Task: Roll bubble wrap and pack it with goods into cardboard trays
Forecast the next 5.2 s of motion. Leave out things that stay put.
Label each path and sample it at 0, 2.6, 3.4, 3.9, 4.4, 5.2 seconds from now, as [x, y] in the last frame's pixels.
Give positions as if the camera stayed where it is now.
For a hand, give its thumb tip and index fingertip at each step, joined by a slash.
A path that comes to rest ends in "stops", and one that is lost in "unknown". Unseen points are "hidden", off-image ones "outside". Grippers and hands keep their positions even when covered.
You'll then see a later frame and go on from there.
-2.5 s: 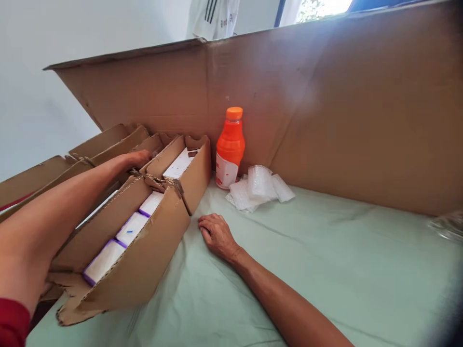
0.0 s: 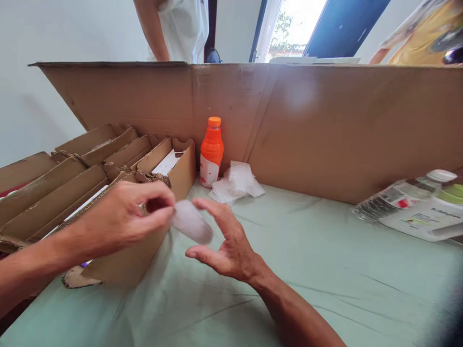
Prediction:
long bubble wrap strip: [192, 222] [259, 198] stops
folded bubble wrap piece: hidden [152, 116] [239, 202] [238, 202] [265, 219] [265, 219]
rectangular bubble wrap sheet: hidden hidden hidden hidden [143, 206] [259, 185]
left hand: [178, 211]/[172, 217] [142, 128]/[138, 121] [29, 158]/[41, 153] unknown
right hand: [181, 246]/[188, 204] [264, 172]/[265, 166] [240, 206]/[240, 199] [237, 208]/[236, 201] [241, 205]/[238, 197] [269, 174]/[275, 168]

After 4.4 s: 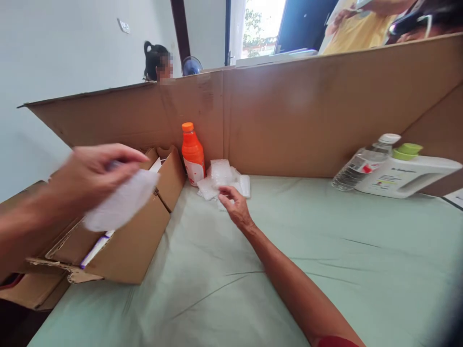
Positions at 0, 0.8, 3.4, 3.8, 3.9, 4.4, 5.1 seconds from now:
cardboard tray with purple-and-white packs: [119, 241] [119, 241] [245, 248] [249, 233] [249, 233] [240, 230] [242, 231]
rectangular bubble wrap sheet: [122, 200] [241, 176] [250, 179] [250, 179] [250, 179] [326, 206] outside
left hand: [161, 170]/[164, 170] [206, 224]/[208, 215] [210, 274]/[208, 255] [217, 257]/[210, 247] [218, 257]/[210, 247] [216, 257]/[208, 244] [236, 338]/[218, 278]
right hand: [221, 195]/[219, 189] [247, 165]/[253, 158] [295, 268]/[277, 258] [285, 217]/[278, 210] [272, 206]/[267, 199] [351, 217]/[349, 213] [270, 319]/[261, 318]

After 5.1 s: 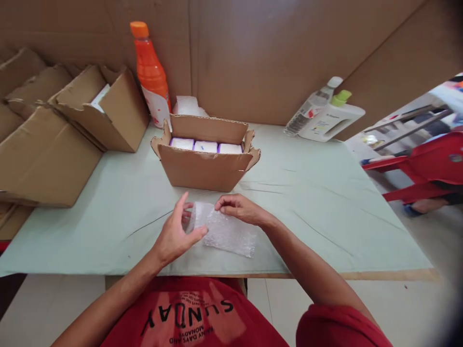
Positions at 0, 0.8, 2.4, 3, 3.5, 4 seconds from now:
rectangular bubble wrap sheet: [223, 229] [209, 224] [212, 235] [209, 129] [211, 135] [208, 136]
left hand: [196, 221]/[185, 192] [178, 172]/[167, 154] [183, 233]/[188, 234] [189, 124]/[171, 147] unknown
right hand: [221, 209]/[216, 211] [230, 174]/[231, 168] [238, 242]/[232, 234] [244, 131]/[232, 135] [236, 128]/[237, 132] [244, 121]/[238, 128]

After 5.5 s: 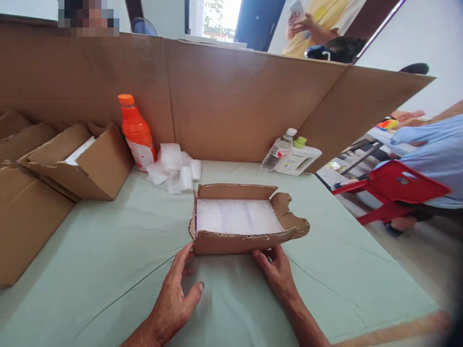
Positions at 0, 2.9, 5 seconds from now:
cardboard tray with purple-and-white packs: [242, 222] [333, 183] [333, 183]
cardboard tray with white box: [81, 161] [80, 159] [191, 231]
left hand: [196, 283]/[191, 246] [72, 176]/[78, 157] [149, 282]/[141, 272]
right hand: [255, 248]/[259, 244] [167, 324]/[166, 319] [188, 184]/[189, 179]

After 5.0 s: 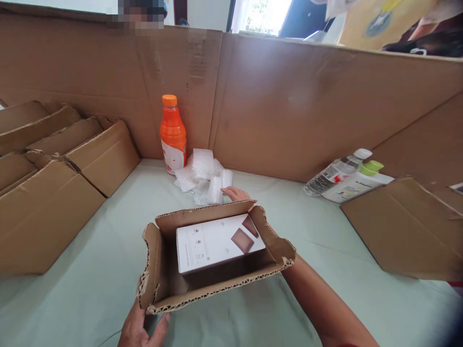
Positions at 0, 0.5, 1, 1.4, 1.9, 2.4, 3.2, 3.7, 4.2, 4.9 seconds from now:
cardboard tray with white box: [213, 255] [210, 256] [204, 256] [221, 205] stops
long bubble wrap strip: [215, 190] [283, 227] [301, 241] [301, 241] [287, 239] outside outside outside [194, 299] [196, 318]
right hand: [216, 198]/[217, 192] [299, 240]/[299, 233] [248, 278]/[246, 257] [249, 240]/[247, 224] [317, 243]/[313, 246] outside outside outside outside/[228, 319] outside

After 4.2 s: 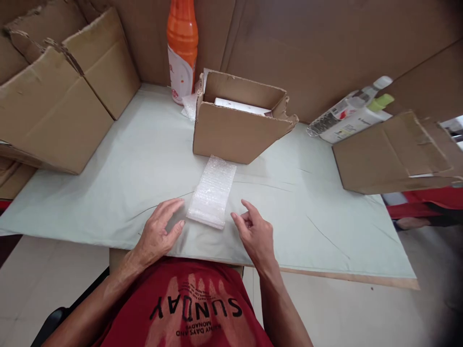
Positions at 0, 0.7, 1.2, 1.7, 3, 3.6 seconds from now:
long bubble wrap strip: [212, 193] [213, 203] [210, 205] [206, 215] [295, 126] [212, 107]
left hand: [180, 220]/[184, 202] [193, 220]/[202, 208] [196, 216]/[204, 202] [192, 216]/[195, 201] [209, 118]/[212, 106] [206, 120]/[213, 114]
right hand: [232, 214]/[236, 203] [219, 240]/[215, 230] [218, 230]/[215, 219] [214, 230]/[212, 217] [312, 121]/[311, 113] [209, 89]/[208, 86]

